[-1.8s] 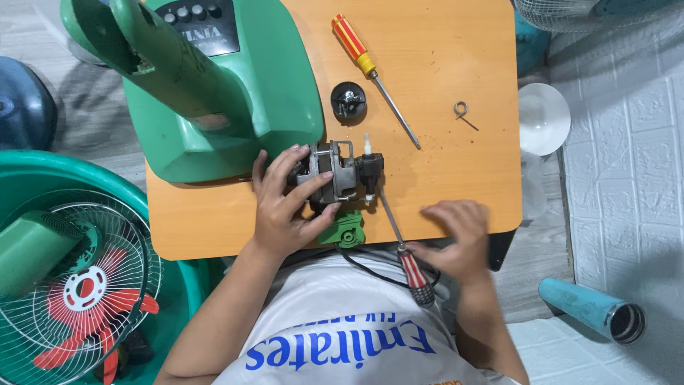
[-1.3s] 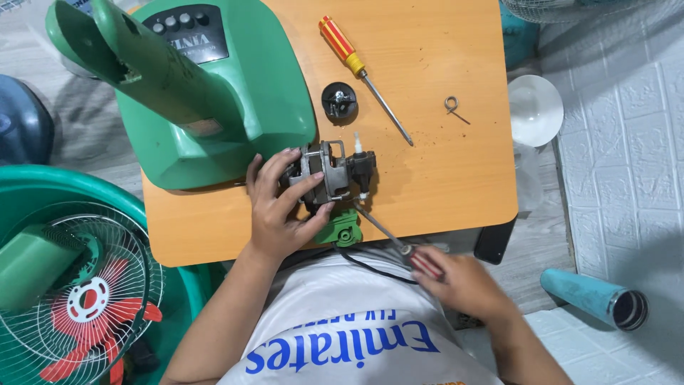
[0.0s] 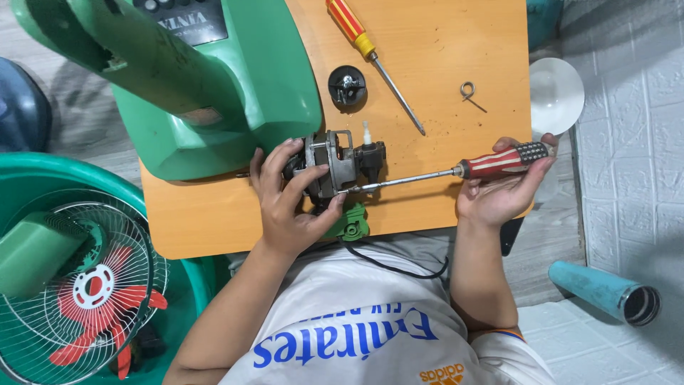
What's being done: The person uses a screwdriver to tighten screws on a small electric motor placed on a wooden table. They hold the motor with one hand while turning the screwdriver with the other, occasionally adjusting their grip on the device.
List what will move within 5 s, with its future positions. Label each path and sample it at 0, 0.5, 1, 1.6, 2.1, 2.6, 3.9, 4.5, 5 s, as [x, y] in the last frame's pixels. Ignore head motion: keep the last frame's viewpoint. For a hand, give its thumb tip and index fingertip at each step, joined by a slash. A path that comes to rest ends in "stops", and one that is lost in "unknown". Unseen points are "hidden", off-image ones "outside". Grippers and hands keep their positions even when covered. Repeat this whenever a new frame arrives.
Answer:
stars-and-stripes handled screwdriver: [476, 168] [476, 169] [477, 169] [481, 177] [475, 175] [467, 169] [463, 170] [464, 172] [471, 181]
right hand: [559, 162]/[549, 136] [554, 164]/[551, 134] [553, 163]/[552, 132] [563, 178]/[567, 146] [559, 176]/[538, 145] [550, 149]/[521, 145] [504, 158]/[529, 136] [534, 158]/[530, 135] [520, 190]/[545, 161]

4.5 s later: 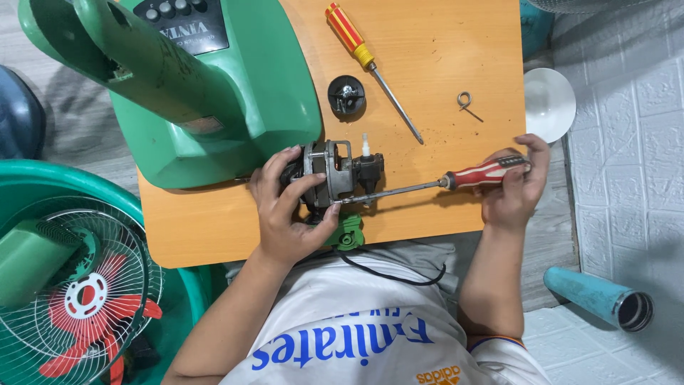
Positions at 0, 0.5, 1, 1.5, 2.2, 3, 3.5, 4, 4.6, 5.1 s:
left hand: [340, 200]/[326, 177] [340, 200]/[325, 177] [338, 203]/[326, 177] [302, 204]/[316, 175] [326, 210]/[316, 172] [334, 203]/[319, 173] [340, 200]/[319, 173] [340, 200]/[318, 171] [339, 201]/[306, 163] [339, 203]/[306, 163]
right hand: [527, 165]/[524, 142] [514, 196]/[538, 168] [499, 179]/[528, 148] [509, 171]/[524, 147] [492, 178]/[532, 153] [496, 174]/[533, 162] [549, 171]/[530, 150] [529, 170]/[530, 156] [528, 178]/[528, 171] [518, 177]/[534, 152]

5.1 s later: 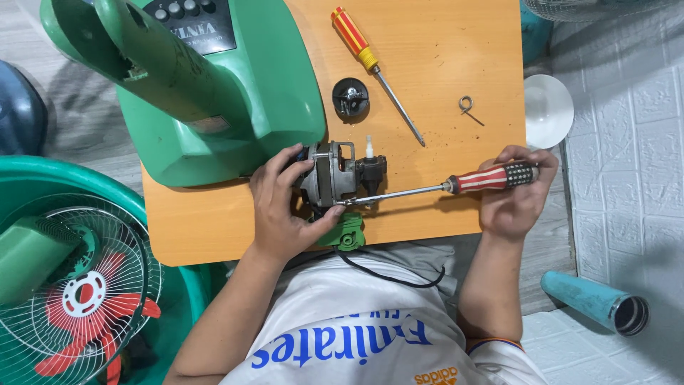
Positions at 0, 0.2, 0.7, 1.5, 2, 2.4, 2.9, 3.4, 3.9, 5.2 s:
stars-and-stripes handled screwdriver: [463, 184] [463, 185] [460, 179] [463, 182] [459, 175] [456, 172] [466, 189] [462, 184] [465, 167] [462, 178]
right hand: [519, 180]/[535, 156] [520, 178]/[538, 159] [503, 178]/[528, 159] [519, 177]/[537, 159] [497, 177]/[530, 146] [498, 167]/[520, 156] [534, 194]/[527, 164] [529, 181]/[535, 174] [531, 166]/[550, 134] [554, 165]/[526, 152]

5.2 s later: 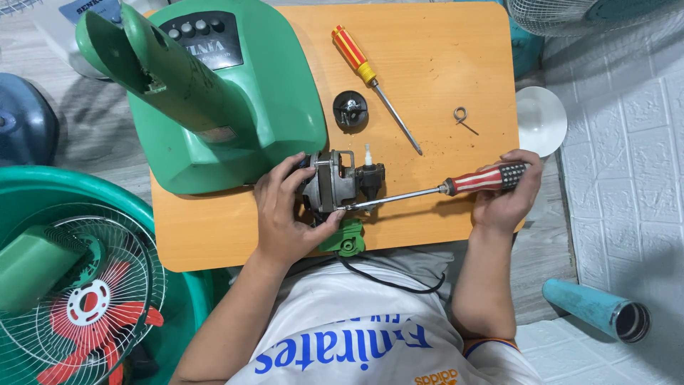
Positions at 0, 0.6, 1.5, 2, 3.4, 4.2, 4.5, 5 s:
right hand: [545, 171]/[519, 159] [522, 174]/[536, 158] [540, 177]/[545, 151] [521, 168]/[526, 158] [525, 168]/[522, 159] [507, 181]/[530, 160] [506, 172]/[531, 161] [510, 171]/[532, 160]

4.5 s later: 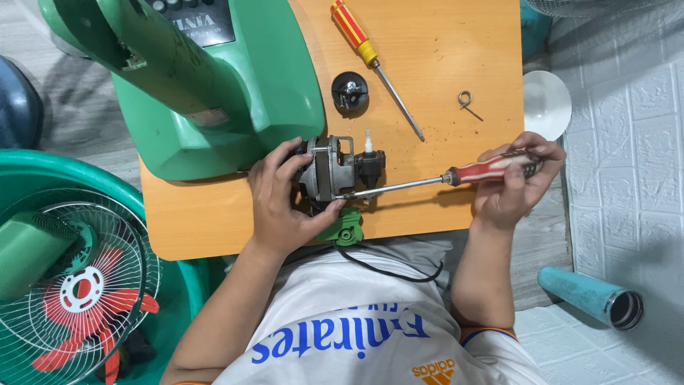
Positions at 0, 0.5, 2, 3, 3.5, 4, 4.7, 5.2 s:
stars-and-stripes handled screwdriver: [464, 174] [463, 172] [470, 198] [467, 200] [463, 183] [464, 171] [461, 176] [457, 176]
left hand: [339, 199]/[309, 156] [338, 198]/[310, 157] [381, 189]/[386, 181] [385, 190]/[387, 185] [334, 194]/[324, 165] [338, 200]/[324, 162] stops
right hand: [512, 162]/[538, 150] [516, 161]/[540, 149] [543, 205]/[548, 193] [524, 205]/[506, 182] [528, 184]/[528, 158] [530, 165]/[538, 141] [530, 161]/[532, 152] [526, 158]/[527, 147]

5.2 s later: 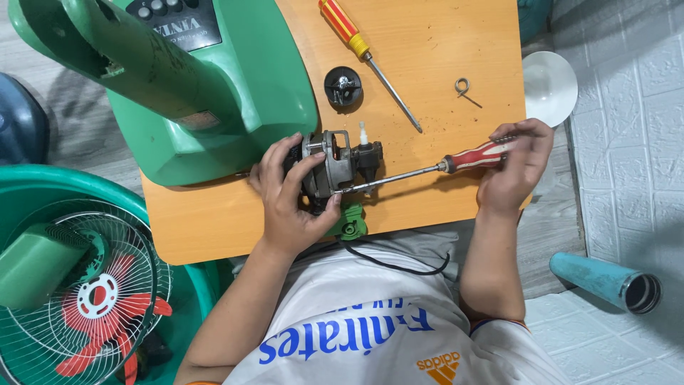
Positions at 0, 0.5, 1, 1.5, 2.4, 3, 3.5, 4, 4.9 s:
stars-and-stripes handled screwdriver: [457, 161] [457, 159] [463, 168] [505, 165] [442, 155] stops
right hand: [527, 139]/[528, 129] [513, 142]/[537, 123] [505, 162]/[545, 143] [547, 165]/[577, 153] [445, 178]/[461, 174] [343, 196]/[347, 186] stops

